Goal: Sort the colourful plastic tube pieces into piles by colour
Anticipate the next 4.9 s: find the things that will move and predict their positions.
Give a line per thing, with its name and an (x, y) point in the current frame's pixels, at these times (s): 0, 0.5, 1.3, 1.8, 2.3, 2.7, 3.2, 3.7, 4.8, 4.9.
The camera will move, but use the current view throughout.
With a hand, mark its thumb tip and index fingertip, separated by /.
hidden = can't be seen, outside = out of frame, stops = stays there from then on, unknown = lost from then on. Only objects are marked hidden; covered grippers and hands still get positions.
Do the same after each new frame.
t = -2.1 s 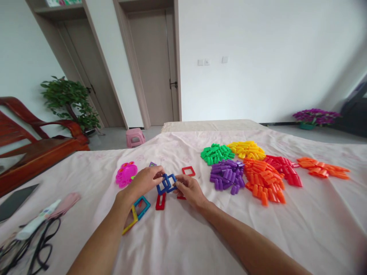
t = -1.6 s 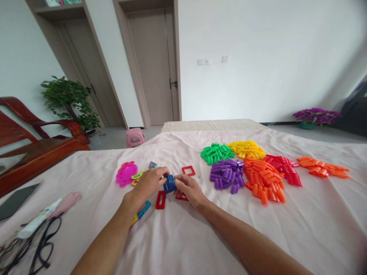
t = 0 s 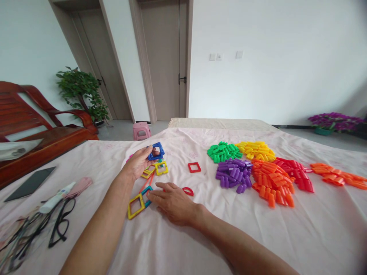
blue square magnetic tile: (156, 151) (162, 156) (177, 168) (179, 174) (178, 174) (188, 154) (190, 154) (190, 153) (186, 150) (186, 150)
blue square magnetic tile: (155, 153) (161, 157) hidden hidden hidden hidden hidden hidden hidden hidden
teal and blue square magnetic tile: (147, 196) (166, 178) (178, 171) hidden hidden hidden hidden hidden hidden hidden
left hand: (153, 146)/(155, 149) (160, 150)/(162, 154) (179, 162)/(180, 166) (185, 171)/(182, 171) (184, 168)/(185, 172) (158, 153)/(158, 153) unknown
right hand: (158, 207)/(147, 198) (170, 181)/(165, 175) (185, 167)/(185, 166) (179, 182)/(176, 163) (179, 180)/(176, 162) (189, 162)/(186, 148) (189, 162)/(189, 150) (190, 161)/(191, 150) (183, 154)/(191, 150) (182, 154)/(190, 150)

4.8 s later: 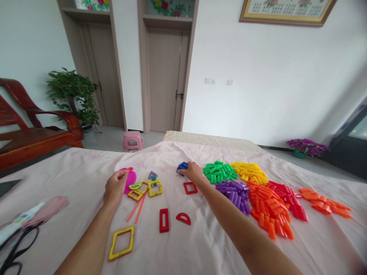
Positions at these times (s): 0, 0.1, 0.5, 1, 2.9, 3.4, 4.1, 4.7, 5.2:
blue square magnetic tile: (182, 167) (182, 167) (183, 170) (188, 170) (190, 173) stops
left hand: (128, 174)/(127, 172) (128, 174)/(128, 172) (128, 174)/(128, 172) (128, 175)/(128, 173) (187, 160)/(190, 164) (187, 161)/(189, 163) (186, 159)/(187, 161) (124, 166)/(122, 163) (120, 178)/(121, 175)
right hand: (179, 171)/(187, 167) (178, 171)/(186, 167) (183, 177)/(187, 168) (187, 176)/(192, 169) (186, 166)/(189, 161) (202, 163)/(197, 161) (202, 163)/(198, 160) (203, 163)/(199, 159) (163, 188)/(160, 179)

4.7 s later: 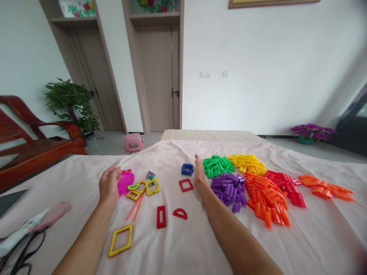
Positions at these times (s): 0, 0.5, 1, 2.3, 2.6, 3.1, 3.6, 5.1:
yellow square magnetic tile: (153, 186) (153, 186) (155, 196) (159, 199) stops
teal triangle magnetic tile: (151, 177) (151, 177) (156, 191) (160, 196) stops
yellow and red square magnetic tile: (121, 240) (121, 240) (121, 240) (121, 240) (121, 240) (121, 240) (121, 240) (159, 181)
yellow and red square magnetic tile: (141, 187) (141, 187) (141, 187) (160, 178) (183, 172) (186, 182) hidden (187, 183)
yellow and red rectangular magnetic tile: (134, 195) (134, 195) (134, 195) (154, 190) (144, 189) (144, 188) (147, 188) (147, 188)
left hand: (120, 169)/(119, 165) (118, 180)/(119, 177) (125, 182)/(131, 179) (154, 178)/(158, 181) (147, 177)/(149, 179) (144, 179)/(145, 179) (145, 186)/(147, 180) (157, 182)/(157, 186)
right hand: (198, 159)/(195, 155) (159, 186)/(156, 177) (162, 194)/(155, 188) (165, 179)/(164, 176) (186, 170)/(182, 167) (190, 178)/(186, 178) (174, 182)/(171, 179) (159, 188)/(161, 173)

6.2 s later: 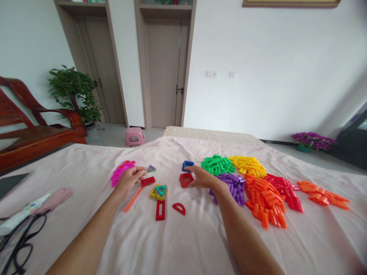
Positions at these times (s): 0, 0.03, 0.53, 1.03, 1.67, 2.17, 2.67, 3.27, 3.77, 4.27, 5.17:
yellow and red rectangular magnetic tile: (148, 181) (148, 181) (147, 180) (153, 174) (180, 183) (173, 167) stops
green and red semicircle magnetic tile: hidden hidden hidden hidden (184, 181) (195, 189) (190, 197) (185, 197) stops
red rectangular magnetic tile: (161, 210) (161, 210) (161, 210) (161, 210) (161, 210) (161, 210) (161, 210) (161, 210) (161, 209) (160, 204) (175, 166)
left hand: (147, 172)/(146, 170) (146, 171)/(145, 170) (151, 182)/(149, 180) (156, 173)/(155, 172) (183, 182)/(182, 180) (179, 168)/(175, 169) (180, 166)/(177, 166) (166, 190)/(157, 197) (157, 217)/(161, 211) (156, 212)/(159, 201) (178, 169)/(171, 164)
right hand: (191, 185)/(184, 170) (191, 183)/(184, 169) (189, 178)/(182, 175) (196, 194)/(189, 190) (192, 188)/(187, 179) (194, 189)/(188, 185) (188, 194)/(184, 193) (185, 195)/(182, 195) stops

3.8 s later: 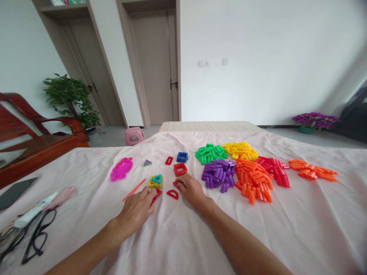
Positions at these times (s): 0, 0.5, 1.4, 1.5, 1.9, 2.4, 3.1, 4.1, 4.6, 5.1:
yellow square magnetic tile: (156, 182) (156, 182) (156, 182) (156, 182) (156, 182) (156, 182) (156, 182) (161, 191) (163, 193) (163, 193)
teal triangle magnetic tile: (157, 180) (157, 180) (157, 180) (157, 180) (157, 180) (157, 180) (157, 181) (161, 171) (168, 174) (168, 174)
green and red semicircle magnetic tile: (177, 184) (176, 185) (176, 185) (176, 185) (172, 192) (172, 190) (184, 182) (187, 184) stops
red rectangular magnetic tile: (156, 196) (154, 192) (169, 158) stops
red semicircle magnetic tile: (173, 195) (173, 195) (173, 195) (173, 195) (173, 195) (172, 192) (184, 184) stops
left hand: (152, 202)/(157, 197) (151, 198)/(153, 189) (171, 160)/(165, 157) (169, 161)/(164, 159) (150, 170)/(150, 171) (144, 170)/(146, 171) (159, 186)/(161, 178) (159, 163)/(157, 171) (158, 161)/(158, 163) (148, 164)/(150, 162)
right hand: (178, 183)/(174, 183) (178, 183)/(175, 183) (178, 183)/(174, 183) (179, 183)/(175, 182) (175, 188)/(171, 186) (172, 194)/(172, 193) (183, 182)/(186, 182) (162, 201)/(165, 203) (166, 204)/(168, 206) (166, 203)/(167, 206)

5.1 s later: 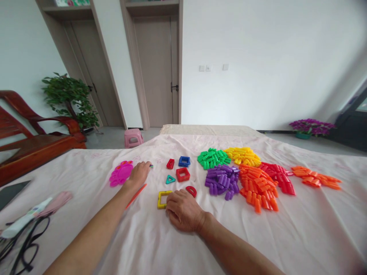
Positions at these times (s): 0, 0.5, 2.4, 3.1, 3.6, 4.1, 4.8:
blue square magnetic tile: (185, 161) (185, 161) (185, 162) (185, 209) (185, 209) (185, 211) (196, 201)
purple triangle magnetic tile: (151, 166) (163, 179) stops
left hand: (149, 169)/(151, 167) (161, 182)/(163, 181) (157, 177)/(160, 176) (154, 177)/(159, 174) (181, 199)/(181, 198) (180, 203)/(178, 201) (177, 208)/(175, 202)
right hand: (169, 212)/(171, 214) (169, 212)/(171, 214) (188, 161)/(186, 158) (189, 203)/(183, 200) (189, 203)/(181, 200) (187, 204)/(181, 203) (190, 198)/(190, 197)

